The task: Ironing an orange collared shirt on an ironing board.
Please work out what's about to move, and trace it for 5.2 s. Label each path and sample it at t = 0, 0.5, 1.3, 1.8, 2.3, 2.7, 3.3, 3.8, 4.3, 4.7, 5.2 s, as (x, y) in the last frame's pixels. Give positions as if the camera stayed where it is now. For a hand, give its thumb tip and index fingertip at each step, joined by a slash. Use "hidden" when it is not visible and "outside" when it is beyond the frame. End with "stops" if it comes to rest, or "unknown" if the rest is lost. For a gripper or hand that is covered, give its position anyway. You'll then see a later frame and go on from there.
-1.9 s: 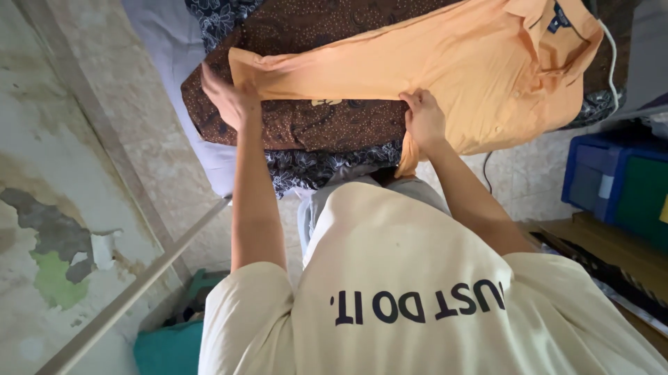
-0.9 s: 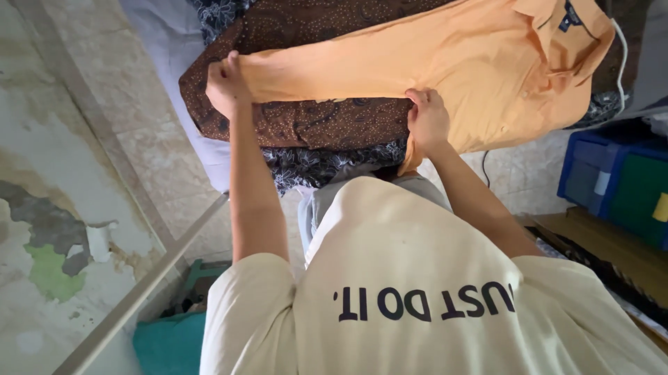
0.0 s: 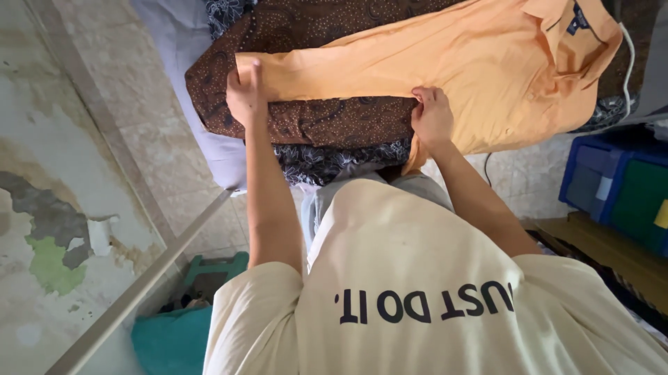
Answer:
left hand: (253, 57)/(232, 66) (250, 57)/(239, 56) (284, 31)/(284, 26) (425, 26)/(424, 28) (424, 19)/(421, 21) outside outside (480, 48)/(488, 19) outside outside outside
right hand: (419, 105)/(415, 92) (411, 101)/(415, 93) (453, 7)/(454, 7) (453, 24)/(450, 27) outside outside/(537, 8) outside/(535, 1) outside outside outside outside

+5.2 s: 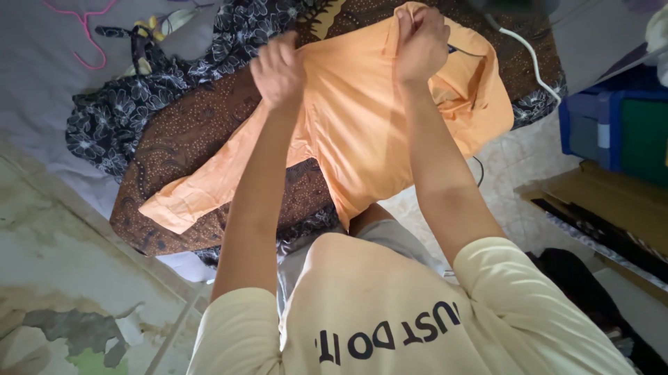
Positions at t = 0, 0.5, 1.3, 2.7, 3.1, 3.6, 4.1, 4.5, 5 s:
orange collared shirt: (360, 112) (362, 113) (350, 121) (347, 128) (349, 133) (349, 126) (357, 123) stops
clothes iron: (519, 6) (512, 2) (370, 98) (342, 99) (325, 104) (363, 96) (381, 105) (387, 100) (389, 103)
left hand: (301, 44)/(289, 50) (331, 84)/(316, 44) (312, 72)/(306, 45) (292, 67)/(277, 78) (272, 66)/(270, 88) (263, 80)/(258, 82) (340, 44)/(330, 45) (351, 40)/(338, 32) (354, 22)/(347, 26)
right hand: (400, 9)/(415, 20) outside (371, 85)/(397, 86) (346, 84)/(368, 78) (324, 91)/(344, 79) (362, 72)/(381, 71) (383, 76)/(407, 80) (389, 78)/(414, 84) (393, 81)/(416, 88)

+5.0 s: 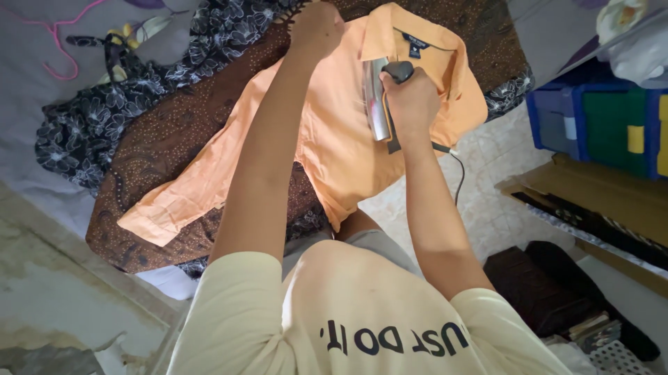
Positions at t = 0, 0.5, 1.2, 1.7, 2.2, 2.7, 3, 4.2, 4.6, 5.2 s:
orange collared shirt: (344, 120) (342, 122) (345, 122) (342, 129) (334, 123) (322, 128) (326, 135) (334, 128) (324, 124) (318, 125)
clothes iron: (383, 92) (378, 86) (369, 76) (321, 90) (354, 77) (350, 84) (309, 107) (317, 135) (269, 135) (268, 134)
left hand: (339, 22)/(332, 27) (324, 35)/(317, 33) (309, 52)/(286, 57) (267, 67)/(256, 87) (174, 205)/(153, 218) (140, 211)/(122, 219) (237, 110)/(239, 109) (251, 96)/(237, 97) (240, 88)/(233, 89) (205, 104)/(193, 108)
right hand: (382, 74)/(405, 80) (376, 65)/(398, 69) (363, 61)/(387, 60) (311, 89)/(331, 77) (347, 57)/(370, 55) (339, 61)/(366, 60) (301, 100)/(324, 89) (311, 123)/(334, 118) (266, 129)/(286, 130) (262, 119)/(282, 120)

